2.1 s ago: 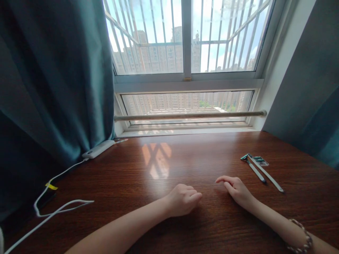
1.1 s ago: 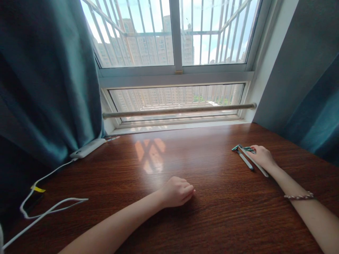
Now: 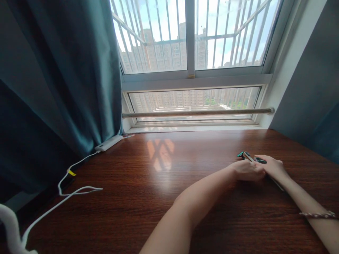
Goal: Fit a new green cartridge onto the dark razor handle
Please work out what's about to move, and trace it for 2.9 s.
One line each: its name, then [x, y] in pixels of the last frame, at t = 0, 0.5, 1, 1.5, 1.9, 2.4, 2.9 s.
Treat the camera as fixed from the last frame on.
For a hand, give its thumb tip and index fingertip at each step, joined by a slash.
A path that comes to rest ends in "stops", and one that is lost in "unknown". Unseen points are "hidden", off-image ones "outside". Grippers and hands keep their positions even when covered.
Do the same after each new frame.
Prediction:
dark and silver razor handle: [247, 160] [245, 158] [213, 161] [183, 163] stops
white toothbrush: [265, 173] [268, 172] [240, 175] [192, 166] [189, 166] [184, 161] [183, 164]
clear pack of green cartridges: [261, 160] [266, 160] [239, 162] [212, 159] [195, 157] stops
single green razor cartridge: [240, 154] [241, 153] [208, 152] [181, 154] stops
left hand: [259, 173]/[258, 173] [264, 171]/[264, 173] [220, 176]/[219, 175] [183, 177]/[184, 177] [182, 175]/[183, 175] [181, 176]/[186, 173] [181, 174]/[187, 171]
right hand: [255, 161]/[256, 157] [260, 161]/[262, 157] [235, 164]/[237, 159] [193, 158]/[198, 156] [191, 159]/[197, 156] [193, 174]/[192, 172] [192, 169]/[190, 163]

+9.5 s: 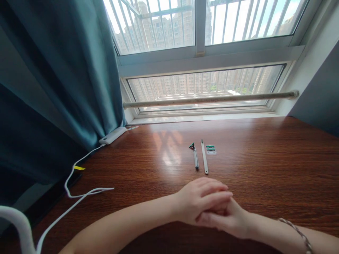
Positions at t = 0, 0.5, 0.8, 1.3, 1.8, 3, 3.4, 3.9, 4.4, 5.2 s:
dark and silver razor handle: [196, 159] [197, 161] [196, 156] [198, 160] [200, 167] [197, 163] [190, 159] [189, 159] [190, 160] [190, 161]
single green razor cartridge: [192, 145] [192, 146] [197, 139] [206, 150] [210, 152] [213, 149] [208, 154] [201, 169] [200, 170] [201, 173]
left hand: [219, 225]/[226, 202] [198, 154]/[194, 157] [199, 153]/[196, 154] [203, 160]/[195, 164] [201, 154]/[209, 170] [198, 152]/[198, 169] [188, 145]/[191, 160] [187, 145]/[191, 160] [189, 146]/[191, 161] [190, 147]/[191, 161]
right hand: [205, 194]/[202, 199] [209, 168]/[207, 170] [213, 153]/[211, 155] [209, 155]/[207, 149] [211, 158]/[206, 148] [214, 154]/[209, 145] [208, 160]/[204, 150] [201, 176]/[200, 166] [201, 174]/[199, 164] [212, 163]/[208, 156]

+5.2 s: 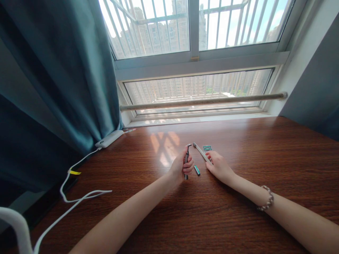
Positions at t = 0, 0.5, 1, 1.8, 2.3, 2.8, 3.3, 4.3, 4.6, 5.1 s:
dark and silver razor handle: [186, 161] [187, 161] [189, 160] [194, 166] [193, 166] [193, 166] [194, 167] [189, 169] stops
white toothbrush: [204, 156] [204, 152] [223, 142] [218, 166] [217, 166] [215, 164] [216, 167] [216, 165] stops
left hand: [186, 147]/[188, 161] [187, 147]/[189, 161] [191, 148]/[193, 163] [193, 164]/[199, 174] [194, 164]/[197, 175] [194, 165]/[196, 176] [195, 166]/[195, 177] [197, 170]/[198, 173] [196, 168]/[197, 165] [196, 169]/[197, 166]
right hand: [208, 162]/[205, 156] [208, 156]/[206, 156] [218, 150]/[218, 151] [227, 172]/[217, 164] [225, 172]/[218, 167] [224, 171]/[218, 166] [224, 172]/[218, 166] [223, 171]/[219, 166] stops

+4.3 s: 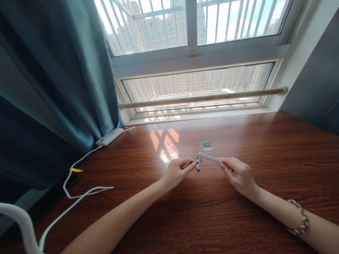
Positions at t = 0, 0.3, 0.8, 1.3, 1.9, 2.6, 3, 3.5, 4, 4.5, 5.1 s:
dark and silver razor handle: [188, 164] [188, 162] [188, 163] [192, 160] [188, 167] [187, 167] [187, 168] [188, 172] [188, 172] [186, 167] [187, 169]
left hand: [196, 165]/[197, 168] [195, 163]/[196, 161] [195, 164]/[196, 161] [195, 159]/[198, 165] [192, 157]/[199, 167] [190, 156]/[197, 170] [190, 156]/[197, 170] [195, 163]/[198, 169] [193, 161]/[200, 170] [191, 158]/[193, 165] [191, 160]/[195, 168]

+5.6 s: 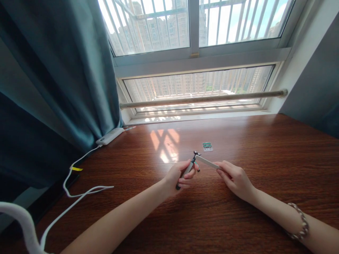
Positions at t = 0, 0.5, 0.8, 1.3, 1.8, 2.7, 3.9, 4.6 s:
white toothbrush: [211, 164] [213, 160] [214, 158] [215, 157] [214, 159] [216, 157] stops

